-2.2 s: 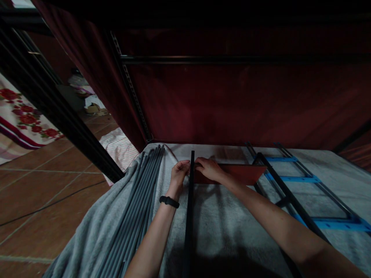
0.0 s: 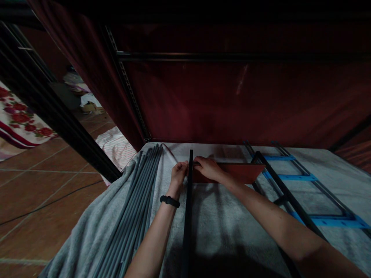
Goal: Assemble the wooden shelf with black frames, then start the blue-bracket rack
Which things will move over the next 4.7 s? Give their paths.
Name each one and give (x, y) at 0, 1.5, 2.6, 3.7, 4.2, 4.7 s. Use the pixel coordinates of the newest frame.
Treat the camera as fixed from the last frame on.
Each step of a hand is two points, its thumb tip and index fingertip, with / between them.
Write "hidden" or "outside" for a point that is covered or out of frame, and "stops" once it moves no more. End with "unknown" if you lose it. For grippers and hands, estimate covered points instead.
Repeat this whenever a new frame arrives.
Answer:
left hand: (189, 161)/(188, 168) (190, 163)/(188, 164) (190, 163)/(188, 165) (189, 163)/(189, 166) (189, 164)/(189, 167) (184, 174)/(184, 173)

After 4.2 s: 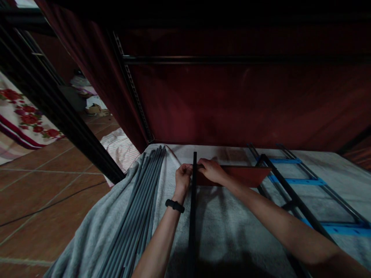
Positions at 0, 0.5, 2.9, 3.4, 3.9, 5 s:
left hand: (193, 166)/(193, 169) (188, 177)/(187, 176) (192, 183)/(195, 185) (191, 184)/(195, 185) unknown

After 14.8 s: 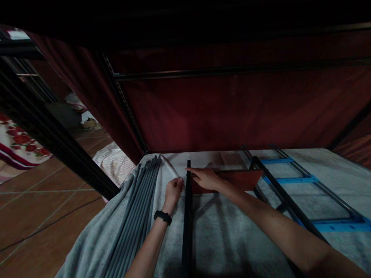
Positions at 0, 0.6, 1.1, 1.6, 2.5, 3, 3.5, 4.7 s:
left hand: (185, 180)/(185, 185) (187, 173)/(185, 177) (187, 174)/(185, 178) (186, 173)/(185, 179) (190, 194)/(190, 196) (187, 195)/(192, 198) (188, 194)/(192, 197) (185, 185)/(187, 188)
right hand: (194, 178)/(185, 170) (194, 178)/(185, 170) (194, 178)/(186, 170) (194, 179)/(185, 170) (195, 180)/(186, 169) (194, 179)/(185, 170) (194, 180)/(185, 170) (249, 171)/(242, 159)

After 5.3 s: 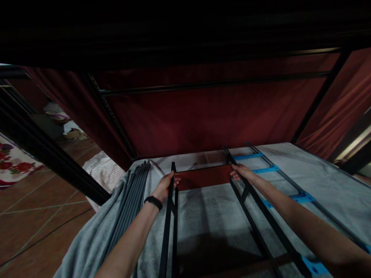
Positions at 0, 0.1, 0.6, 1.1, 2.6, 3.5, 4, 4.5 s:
wooden shelf with black frames: (204, 178) (204, 177) (210, 162) (214, 169) (217, 190) stops
left hand: (174, 172)/(176, 175) (174, 171)/(175, 174) (154, 147)/(163, 158) (115, 196)/(147, 180) (113, 251)/(118, 250) (120, 244)/(126, 234) (121, 247)/(129, 235) (117, 249)/(125, 235)
right hand: (232, 166)/(232, 167) (232, 165)/(233, 167) (253, 138)/(257, 146) (322, 161)/(287, 157) (318, 195)/(309, 199) (320, 190)/(316, 199) (318, 195)/(308, 196) (308, 190)/(313, 198)

